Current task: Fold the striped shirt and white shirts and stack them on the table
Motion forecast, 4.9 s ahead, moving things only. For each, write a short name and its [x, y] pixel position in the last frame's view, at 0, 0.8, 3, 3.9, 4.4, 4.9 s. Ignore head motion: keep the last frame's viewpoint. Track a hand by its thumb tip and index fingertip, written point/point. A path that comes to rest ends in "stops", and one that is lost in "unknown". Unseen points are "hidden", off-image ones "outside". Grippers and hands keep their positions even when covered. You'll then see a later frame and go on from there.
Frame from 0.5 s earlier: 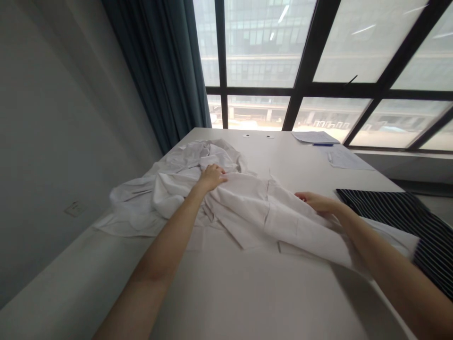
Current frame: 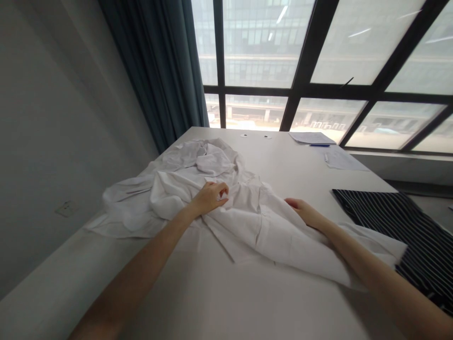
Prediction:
white button-up shirt: [259, 222] [261, 223] [262, 204] [266, 215] [265, 216] [270, 228]
left hand: [226, 198]/[228, 193] [224, 194]/[245, 190] [241, 228]/[246, 229] [218, 228]/[213, 238] [214, 225]/[210, 236] [205, 242]/[201, 253]
right hand: [284, 208]/[279, 209] [280, 189]/[270, 183] [340, 254]/[328, 249] unknown

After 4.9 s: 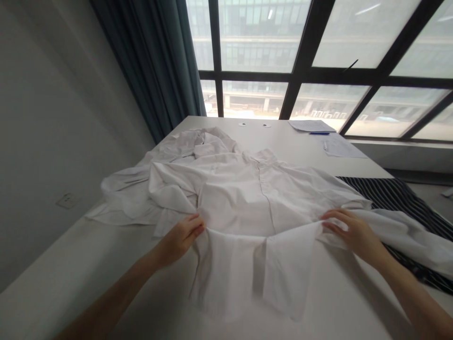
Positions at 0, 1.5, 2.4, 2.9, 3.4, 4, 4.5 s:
white button-up shirt: [268, 212] [260, 198] [259, 196] [259, 197] [266, 217] stops
left hand: [204, 226]/[200, 237] [222, 224]/[232, 218] [222, 218]/[228, 215] [218, 218]/[225, 217] unknown
right hand: [325, 221]/[326, 221] [308, 217]/[300, 212] [287, 227]/[278, 227] [322, 206]/[311, 206] [350, 285]/[345, 299] [303, 234]/[295, 216] [313, 217]/[305, 208]

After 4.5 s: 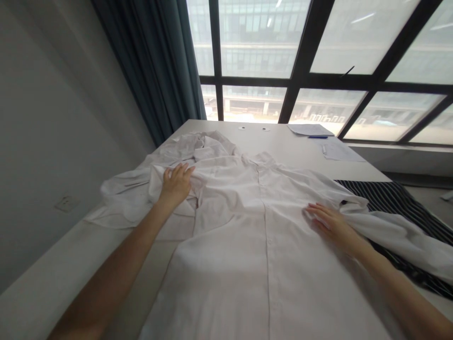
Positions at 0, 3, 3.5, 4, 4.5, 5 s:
white button-up shirt: [265, 222] [247, 217] [246, 217] [246, 217] [248, 215] [250, 215]
left hand: [188, 181]/[195, 169] [231, 189]/[237, 183] [230, 188]/[237, 184] [230, 189]/[236, 185] [230, 193]/[235, 186] [171, 179]/[165, 165]

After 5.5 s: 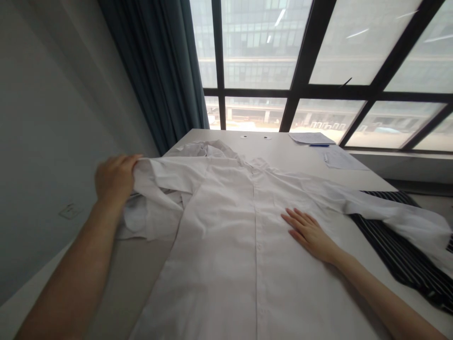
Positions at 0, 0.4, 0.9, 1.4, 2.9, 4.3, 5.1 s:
left hand: [137, 163]/[142, 158] [149, 184]/[155, 181] [213, 211]/[215, 195] [198, 196]/[192, 200] [197, 201]/[205, 190] [213, 282]/[226, 255] outside/[249, 319]

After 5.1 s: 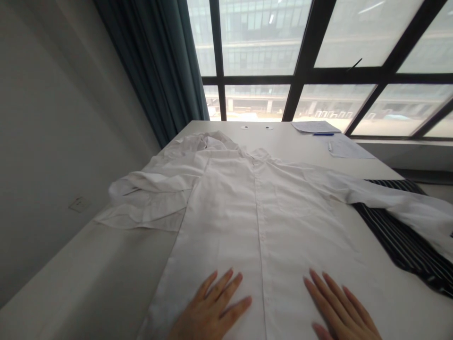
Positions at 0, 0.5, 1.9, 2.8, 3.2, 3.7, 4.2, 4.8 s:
white button-up shirt: [258, 217] [258, 217] [258, 217] [256, 210] stops
left hand: outside/[250, 300] [205, 307]/[220, 278] [218, 220]/[224, 209] [252, 174]/[250, 167] [242, 160]/[239, 144] [237, 159]/[241, 156] stops

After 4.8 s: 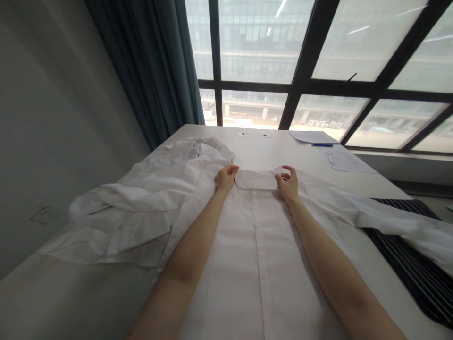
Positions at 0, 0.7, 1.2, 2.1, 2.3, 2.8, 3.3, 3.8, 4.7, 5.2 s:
left hand: [237, 171]/[239, 168] [250, 182]/[254, 178] [252, 187]/[250, 175] [249, 183]/[247, 173] [247, 184]/[249, 175] [245, 182]/[245, 182] [244, 177]/[244, 178] [244, 180]/[242, 181] [242, 177]/[244, 169] [237, 174]/[238, 166]
right hand: [276, 176]/[281, 168] [267, 182]/[261, 175] [263, 184]/[263, 175] [259, 181]/[260, 172] [258, 183]/[259, 174] [258, 183]/[254, 182] [258, 184]/[255, 178] [269, 183]/[262, 182] [268, 178]/[264, 177] [274, 178]/[270, 171]

